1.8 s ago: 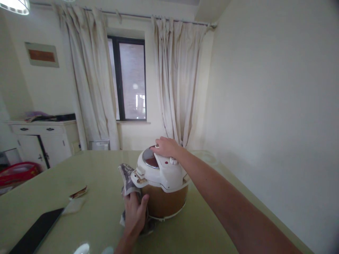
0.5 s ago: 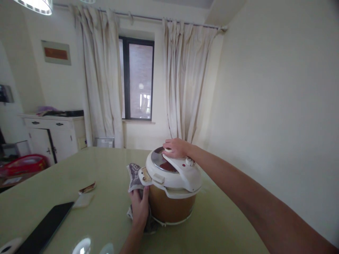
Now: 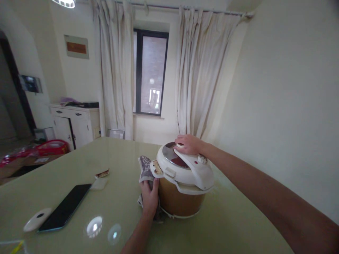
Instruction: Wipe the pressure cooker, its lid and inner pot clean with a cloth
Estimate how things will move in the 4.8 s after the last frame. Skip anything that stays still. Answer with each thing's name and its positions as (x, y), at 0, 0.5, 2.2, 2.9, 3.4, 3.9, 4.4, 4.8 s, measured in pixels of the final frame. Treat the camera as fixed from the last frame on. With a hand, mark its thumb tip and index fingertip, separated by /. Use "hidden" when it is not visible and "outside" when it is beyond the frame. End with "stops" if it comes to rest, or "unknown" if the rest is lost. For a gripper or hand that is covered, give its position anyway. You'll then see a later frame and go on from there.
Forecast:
white pressure cooker lid with steel underside: (184, 164) (181, 162) hidden hidden (219, 206) (222, 209) (250, 237) (225, 214)
gray patterned cloth: (147, 183) (147, 183) (185, 191) (170, 220) (168, 218) (218, 240) (238, 205) (219, 201)
left hand: (154, 177)/(151, 174) (154, 177)/(151, 173) (187, 197)/(196, 196) (198, 235)/(204, 229) (196, 232)/(200, 227) (214, 214)/(214, 221) (229, 182)/(227, 176) (204, 207)/(198, 195)

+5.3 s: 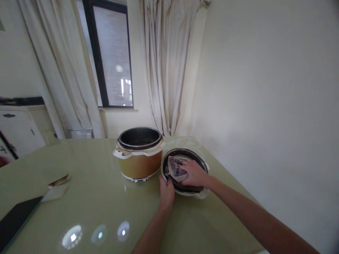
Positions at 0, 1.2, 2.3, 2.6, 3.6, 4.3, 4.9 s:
gray patterned cloth: (179, 171) (183, 171) (186, 185) (201, 165) (198, 206) (194, 203) (179, 187)
left hand: (169, 175)/(166, 169) (168, 175)/(163, 166) (166, 175)/(163, 166) (165, 174)/(163, 165) (165, 175)/(162, 167) (159, 172)/(165, 164) (161, 174)/(170, 170)
right hand: (180, 183)/(179, 173) (175, 166)/(173, 158) (178, 185)/(175, 178) (194, 165)/(191, 163) (184, 197)/(181, 189) (181, 197)/(176, 187) (168, 181)/(166, 175)

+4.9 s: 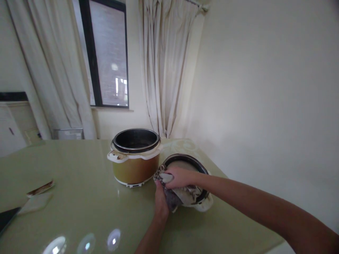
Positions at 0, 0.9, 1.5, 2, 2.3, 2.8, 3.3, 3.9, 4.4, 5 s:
gray patterned cloth: (177, 192) (180, 183) (198, 174) (204, 220) (190, 178) (184, 183) (184, 186) (188, 188) (196, 180) (188, 177)
left hand: (158, 178)/(167, 174) (168, 186)/(163, 173) stops
right hand: (166, 187)/(163, 180) (169, 174)/(163, 167) (196, 165)/(190, 160) (188, 205)/(181, 192) (186, 167)/(178, 155) (189, 201)/(180, 179) (174, 178)/(169, 167) (186, 197)/(177, 188) (191, 178)/(186, 171) (180, 172)/(174, 164)

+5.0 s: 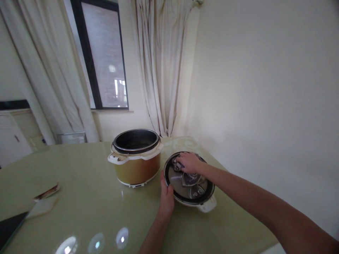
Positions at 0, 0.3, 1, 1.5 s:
gray patterned cloth: (190, 174) (199, 184) (186, 179) (188, 179)
left hand: (169, 183)/(163, 169) (169, 181)/(164, 169) (168, 185)/(162, 170) (193, 188)/(192, 170)
right hand: (181, 170)/(176, 162) (193, 181)/(188, 174) (192, 157)/(192, 149) (206, 165)/(198, 160)

